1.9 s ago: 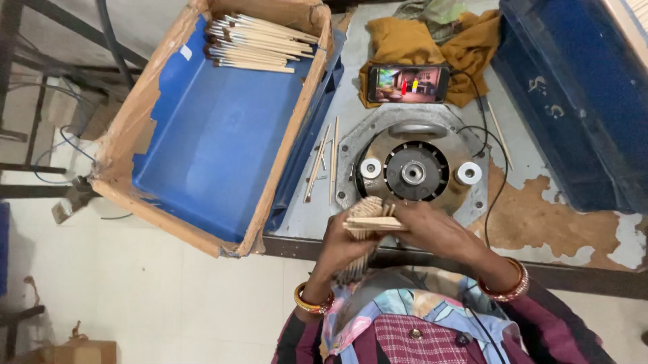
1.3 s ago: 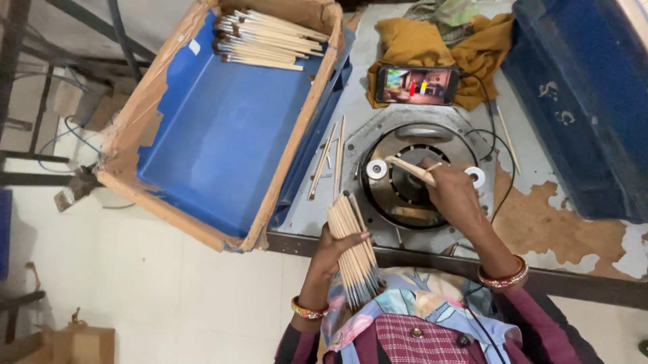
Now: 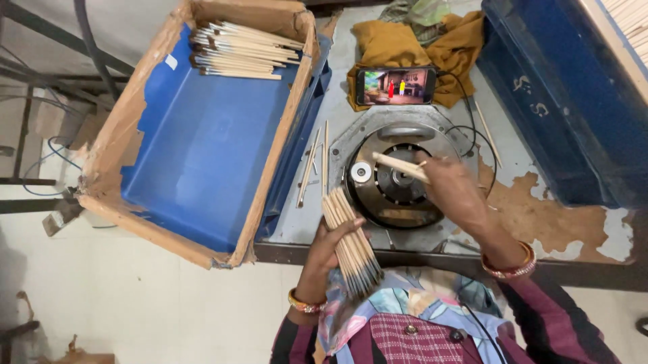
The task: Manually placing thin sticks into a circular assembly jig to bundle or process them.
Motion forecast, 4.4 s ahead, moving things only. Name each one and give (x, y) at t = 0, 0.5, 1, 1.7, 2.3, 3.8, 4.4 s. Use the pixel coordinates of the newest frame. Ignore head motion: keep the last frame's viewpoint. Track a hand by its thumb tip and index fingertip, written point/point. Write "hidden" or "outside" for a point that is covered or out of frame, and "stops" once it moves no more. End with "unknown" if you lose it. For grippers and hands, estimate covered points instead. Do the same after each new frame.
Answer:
small bunch of wooden paintbrushes: (415, 172) (396, 198) (408, 172) (410, 171) (397, 215) (404, 194) (407, 176)
left hand: (356, 224)/(353, 213) (368, 232)/(361, 216) (347, 223)/(345, 217) (358, 218)/(357, 211) (379, 234)/(373, 204) (367, 237)/(361, 222) (353, 237)/(353, 228)
right hand: (427, 179)/(418, 156) (388, 205)/(388, 189) (416, 174)/(413, 157) (424, 176)/(414, 159) (398, 223)/(393, 211) (395, 202)/(397, 183) (413, 178)/(410, 162)

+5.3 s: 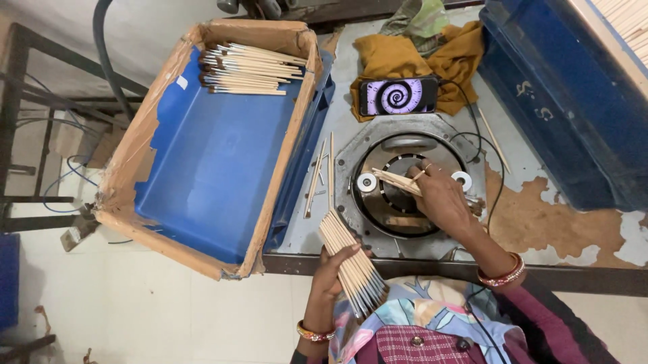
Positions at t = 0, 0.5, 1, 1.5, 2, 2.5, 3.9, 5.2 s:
large bundle of wooden paintbrushes: (352, 263) (349, 240) (354, 257) (359, 263) (356, 250) (354, 257) (365, 256) (373, 256)
small bunch of wooden paintbrushes: (412, 186) (443, 191) (417, 184) (419, 186) (394, 225) (414, 187) (443, 201) (420, 207)
left hand: (356, 247)/(354, 236) (362, 228)/(361, 220) (366, 246)/(359, 231) (357, 235)/(360, 231) (376, 246)/(371, 226) (360, 241)/(359, 232) (380, 244)/(376, 235) (393, 258)/(385, 243)
right hand: (417, 192)/(412, 171) (424, 192)/(430, 184) (417, 186)/(416, 171) (429, 186)/(419, 173) (379, 235)/(382, 222) (421, 191)/(417, 171) (421, 197)/(425, 191) (396, 214)/(406, 215)

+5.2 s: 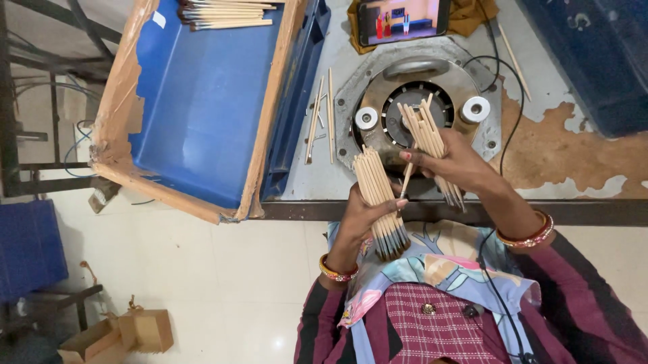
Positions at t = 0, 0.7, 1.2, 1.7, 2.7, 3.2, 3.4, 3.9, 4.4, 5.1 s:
large bundle of wooden paintbrushes: (380, 202) (355, 193) (349, 183) (369, 183) (362, 190) (358, 192) (360, 203) (360, 192) (361, 196) (363, 201)
small bunch of wooden paintbrushes: (432, 147) (489, 154) hidden hidden hidden hidden hidden hidden hidden hidden
small bunch of wooden paintbrushes: hidden hidden hidden hidden (427, 92) (432, 97) (423, 108) (442, 132) (428, 104) (421, 109)
left hand: (402, 204)/(394, 187) (356, 174)/(355, 164) (357, 166)/(353, 158) (380, 175)/(376, 163) (370, 185)/(371, 177) (368, 177)/(368, 171) (360, 184)/(361, 174) (378, 188)/(375, 171) (370, 190)/(370, 179) (363, 185)/(363, 176)
right hand: (405, 156)/(416, 156) (481, 162)/(488, 139) outside outside (412, 100)/(411, 98) (444, 108)/(445, 97) (430, 113)/(429, 103) (441, 135)/(432, 126) (425, 111)/(421, 104) (435, 113)/(432, 105)

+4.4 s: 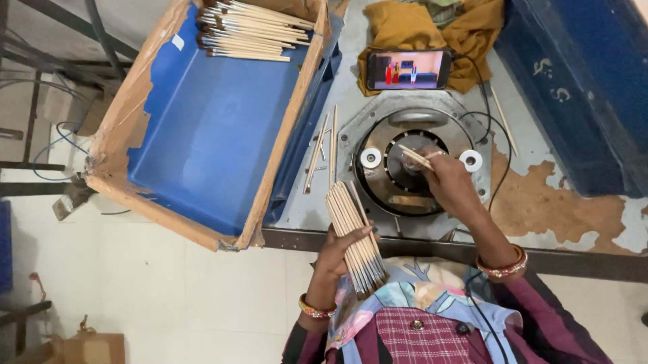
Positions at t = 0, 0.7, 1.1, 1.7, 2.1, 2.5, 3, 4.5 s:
small bunch of wooden paintbrushes: (424, 163) (416, 165) (404, 217) (423, 166) (432, 167) (420, 162) (422, 164) (452, 181)
left hand: (365, 234)/(365, 223) (359, 228)/(358, 219) (382, 242)/(379, 222) (366, 233)/(364, 221) (368, 224)/(366, 217) (367, 231)/(363, 218) (360, 221)/(362, 214) (378, 227)/(375, 212)
right hand: (422, 168)/(418, 161) (429, 170)/(426, 163) (410, 220)/(405, 210) (420, 177)/(417, 168) (441, 176)/(435, 167) (423, 174)/(415, 162) (437, 172)/(433, 155) (438, 191)/(437, 181)

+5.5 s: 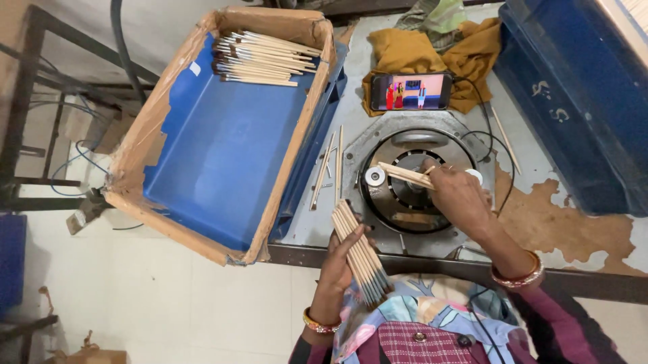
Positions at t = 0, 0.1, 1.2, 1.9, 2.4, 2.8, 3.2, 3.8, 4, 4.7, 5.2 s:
large bundle of wooden paintbrushes: (359, 253) (358, 253) (358, 253) (354, 255) (356, 249) (368, 252) (352, 247) (358, 239) (360, 251) (358, 241) (361, 250)
small bunch of wooden paintbrushes: (419, 179) (417, 179) (418, 187) (427, 183) (418, 179) (398, 238) (421, 180) (461, 190) (423, 182) (436, 176) (413, 199)
left hand: (361, 230)/(362, 223) (360, 234)/(360, 227) (371, 245)/(369, 236) (367, 241)/(357, 231) (368, 238)/(366, 233) (383, 251)/(380, 236) (364, 236)/(356, 227) (377, 235)/(374, 226) (363, 232)/(361, 223) (372, 233)/(372, 227) (374, 243)/(372, 233)
right hand: (436, 180)/(430, 170) (433, 181)/(427, 168) (415, 196)/(416, 180) (433, 184)/(432, 170) (426, 181)/(423, 171) (408, 238)/(396, 222) (431, 184)/(428, 168) (438, 199)/(432, 188) (434, 184)/(429, 170) (441, 184)/(434, 166) (407, 209)/(406, 186)

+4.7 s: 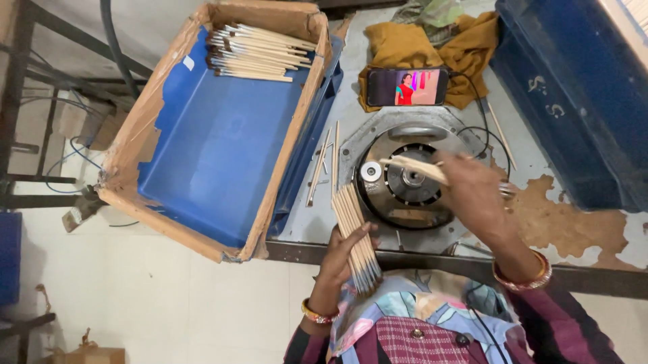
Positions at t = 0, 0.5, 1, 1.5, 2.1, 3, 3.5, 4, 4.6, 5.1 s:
large bundle of wooden paintbrushes: (356, 239) (359, 247) (353, 244) (364, 244) (360, 241) (358, 246) (355, 242) (364, 239) (360, 241) (367, 249)
small bunch of wooden paintbrushes: (432, 172) (409, 195) (416, 176) (398, 227) (421, 173) (416, 185) (415, 176) (395, 231) (414, 171) (420, 178)
left hand: (370, 230)/(370, 224) (372, 241)/(370, 231) (365, 236)/(362, 226) (381, 242)/(377, 224) (371, 235)/(362, 226) (372, 240)/(368, 228) (366, 232)/(363, 222) (383, 242)/(380, 227) (370, 238)/(371, 228) (369, 231)/(370, 223)
right hand: (438, 180)/(430, 162) (404, 206)/(403, 183) (427, 180)/(419, 160) (404, 229)/(396, 215) (422, 182)/(422, 169) (408, 196)/(407, 179) (424, 178)/(422, 164) (402, 234)/(395, 220) (421, 184)/(420, 170) (433, 183)/(426, 161)

